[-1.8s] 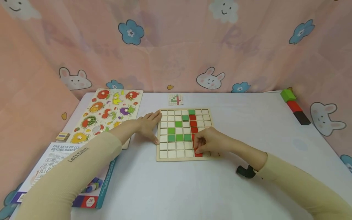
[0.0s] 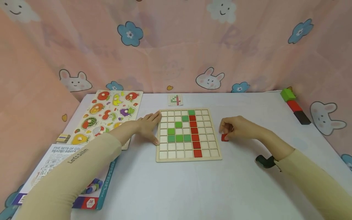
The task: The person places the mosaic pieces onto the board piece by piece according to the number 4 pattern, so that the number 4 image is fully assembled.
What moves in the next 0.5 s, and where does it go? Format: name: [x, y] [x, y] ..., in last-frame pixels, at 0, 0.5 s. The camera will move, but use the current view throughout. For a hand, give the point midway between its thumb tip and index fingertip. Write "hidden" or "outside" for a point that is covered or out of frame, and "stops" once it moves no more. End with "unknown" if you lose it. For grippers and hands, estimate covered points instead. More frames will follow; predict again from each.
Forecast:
red square mosaic tile: [225, 137] [204, 135]
right hand: [225, 137] [204, 134]

